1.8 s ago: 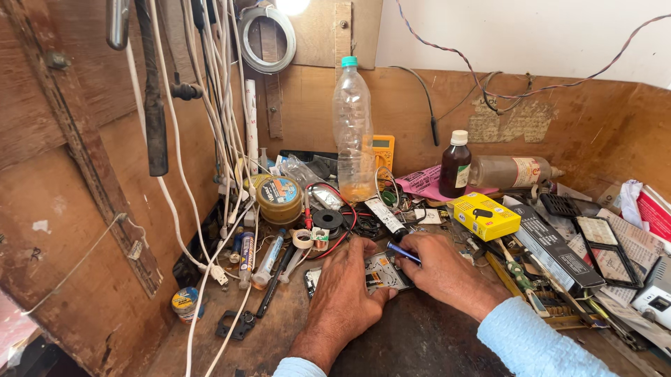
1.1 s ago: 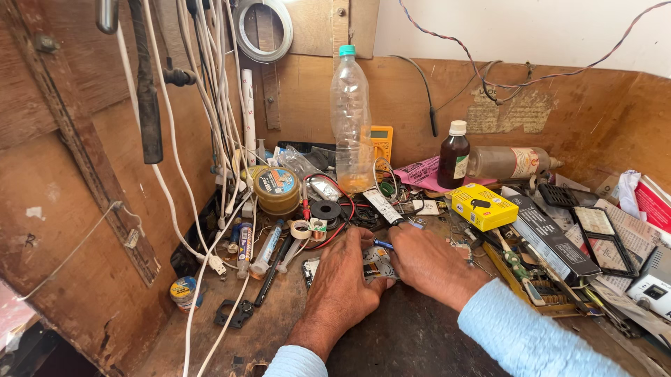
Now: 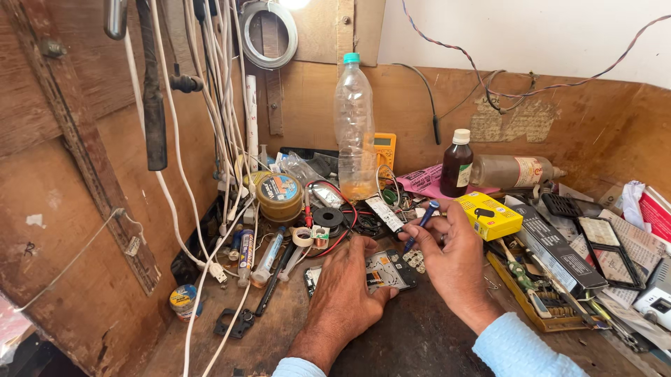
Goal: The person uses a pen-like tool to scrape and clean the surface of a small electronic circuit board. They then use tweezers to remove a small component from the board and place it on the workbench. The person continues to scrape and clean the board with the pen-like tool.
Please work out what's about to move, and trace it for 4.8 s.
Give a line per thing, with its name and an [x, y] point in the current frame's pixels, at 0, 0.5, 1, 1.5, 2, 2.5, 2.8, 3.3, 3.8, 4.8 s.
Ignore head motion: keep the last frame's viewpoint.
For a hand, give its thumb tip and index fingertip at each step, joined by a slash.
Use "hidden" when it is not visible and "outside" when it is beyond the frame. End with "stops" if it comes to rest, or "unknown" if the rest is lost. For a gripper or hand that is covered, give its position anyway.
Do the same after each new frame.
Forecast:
blue pen-like precision screwdriver: [421, 225] [415, 227] [416, 228] [414, 229] [414, 229] [411, 227] [410, 222] [409, 227] [446, 226] [460, 257]
left hand: [392, 295]/[370, 248] [393, 295]/[370, 248] [392, 294]/[371, 248] [393, 295]/[370, 247] [393, 296]/[372, 248] [392, 295]/[371, 247] [392, 293]/[371, 247] [390, 293]/[370, 248] [389, 294]/[373, 247] [377, 309]/[347, 250]
right hand: [413, 226]/[423, 212] [407, 229]/[419, 198] [409, 230]/[421, 199] [408, 231]/[420, 200] [409, 230]/[421, 200] [399, 231]/[412, 198] [397, 232]/[409, 192] [403, 224]/[407, 188] [441, 232]/[464, 189] [457, 260]/[477, 229]

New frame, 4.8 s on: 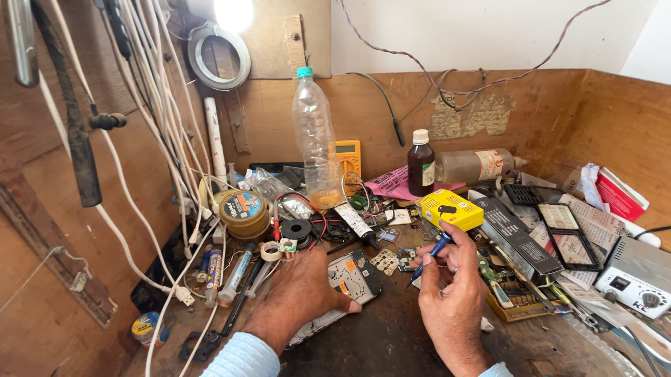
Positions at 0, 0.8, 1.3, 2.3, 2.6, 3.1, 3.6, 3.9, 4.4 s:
blue pen-like precision screwdriver: [431, 254] [432, 253] [432, 253] [434, 253] [434, 254] [437, 251] [437, 252] [437, 253] [445, 259]
opened smartphone chassis: [342, 288] [347, 260] [332, 269] [337, 292] [340, 293] [341, 295] [329, 292] [333, 285] [341, 279]
small black phone speaker module: [368, 272] [362, 253] [354, 246] [360, 249] [363, 251] [363, 252] [353, 262] stops
left hand: [355, 314]/[324, 258] [324, 275]/[344, 256] [325, 266]/[324, 239] [340, 276]/[340, 255] [343, 277]/[341, 258] [344, 280]/[342, 262] [335, 278]/[319, 257] [342, 283]/[323, 256] [357, 287]/[328, 252]

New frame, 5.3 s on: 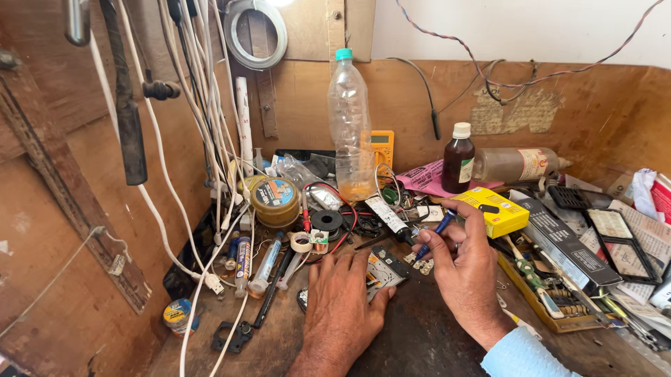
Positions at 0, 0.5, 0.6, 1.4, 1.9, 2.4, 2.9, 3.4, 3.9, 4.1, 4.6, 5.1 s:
blue pen-like precision screwdriver: [434, 235] [431, 237] [432, 236] [431, 238] [422, 230] [420, 238] [422, 226] [417, 232] [417, 232] [418, 232] [421, 232] [454, 248]
left hand: [390, 293]/[365, 249] [389, 294]/[365, 249] [389, 294]/[365, 248] [390, 294]/[363, 251] [388, 297]/[363, 253] [388, 297]/[364, 254] [389, 293]/[366, 254] [389, 294]/[365, 255] stops
right hand: [427, 233]/[442, 206] [421, 236]/[439, 207] [421, 236]/[441, 207] [422, 237]/[441, 207] [401, 249]/[422, 202] [410, 253]/[421, 206] [409, 247]/[422, 202] [407, 222]/[413, 197] [416, 226]/[411, 201] [406, 225]/[412, 198] [422, 235]/[423, 193] [445, 253]/[456, 218]

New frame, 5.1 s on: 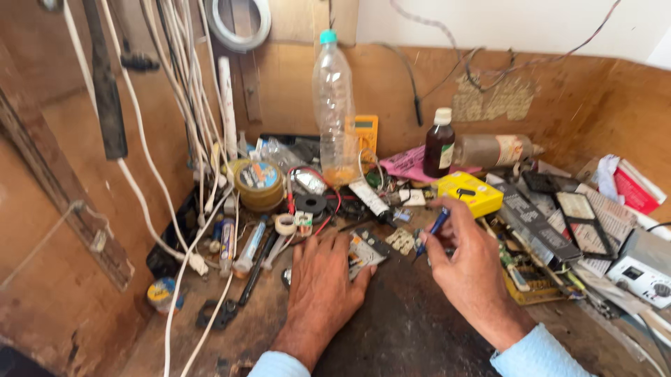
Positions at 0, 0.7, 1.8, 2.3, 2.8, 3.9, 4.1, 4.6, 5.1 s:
blue pen-like precision screwdriver: [433, 229] [464, 253] [462, 254] [459, 257] [426, 268] [406, 269] [404, 268] hidden hidden
opened smartphone chassis: [355, 256] [365, 239] [376, 236] [352, 249] [353, 251] stops
small black phone speaker module: [373, 243] [368, 235] [371, 230] [363, 241] [363, 241] [363, 241] [363, 241] [367, 241] [382, 214]
left hand: [370, 270]/[349, 242] [360, 268]/[340, 224] [347, 243]/[360, 216] [366, 263]/[334, 231] [367, 266]/[335, 235] [370, 268]/[340, 237] [369, 269]/[341, 238] [369, 269]/[346, 231] [368, 268]/[346, 228]
right hand: [425, 235]/[436, 201] [457, 249]/[476, 231] [454, 248]/[473, 232] [443, 256]/[465, 239] [433, 278]/[425, 256] [392, 268]/[386, 259] [391, 265]/[385, 257] [387, 259]/[388, 263] [425, 233]/[427, 241]

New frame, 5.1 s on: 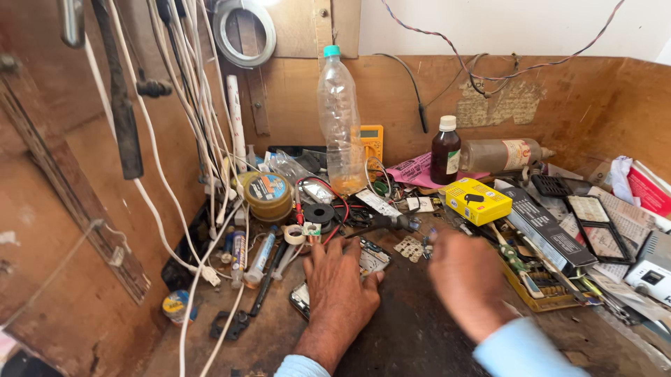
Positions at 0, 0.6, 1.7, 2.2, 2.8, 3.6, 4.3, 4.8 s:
blue pen-like precision screwdriver: hidden [448, 267] [463, 273] [487, 284] [514, 306] stops
opened smartphone chassis: [363, 264] [366, 261] [337, 279] stops
small black phone speaker module: [390, 222] [372, 245] [373, 241] [365, 225] [399, 270] [401, 276] stops
left hand: [378, 276]/[355, 236] [376, 278]/[352, 235] [377, 248]/[360, 240] [360, 234]/[358, 223] [392, 277]/[393, 269] [390, 276]/[395, 271] stops
right hand: [435, 240]/[437, 248] [432, 260]/[437, 257] [446, 268]/[456, 260] [477, 291]/[485, 276] [490, 256]/[507, 259] [497, 256]/[499, 253] [611, 229]/[613, 233] [541, 274]/[554, 276]

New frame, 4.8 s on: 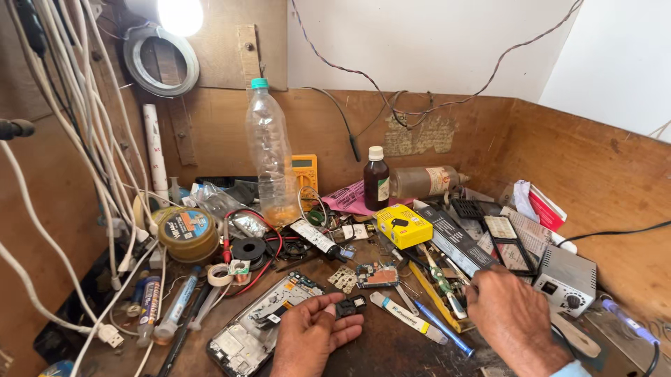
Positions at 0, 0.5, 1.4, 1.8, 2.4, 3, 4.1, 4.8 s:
small black phone speaker module: [347, 307] [349, 305] [341, 279] [342, 278] [342, 279] [342, 281] [348, 299] [343, 300]
small worn cleaning brush: hidden [487, 271] [355, 303] [349, 296] [347, 297] [350, 295] [349, 313] [360, 294]
left hand: [330, 306]/[341, 299] [331, 303]/[341, 298] [324, 281]/[335, 268] [326, 283]/[337, 268] [328, 290]/[339, 270] [327, 298]/[338, 272] [331, 309]/[343, 288] [323, 300]/[338, 289]
right hand: [468, 290]/[479, 291] [520, 296]/[523, 293] [383, 337]/[385, 317] [388, 322]/[368, 290] [386, 339]/[367, 307] [387, 338]/[365, 306] [398, 350]/[375, 320] [381, 327]/[356, 289]

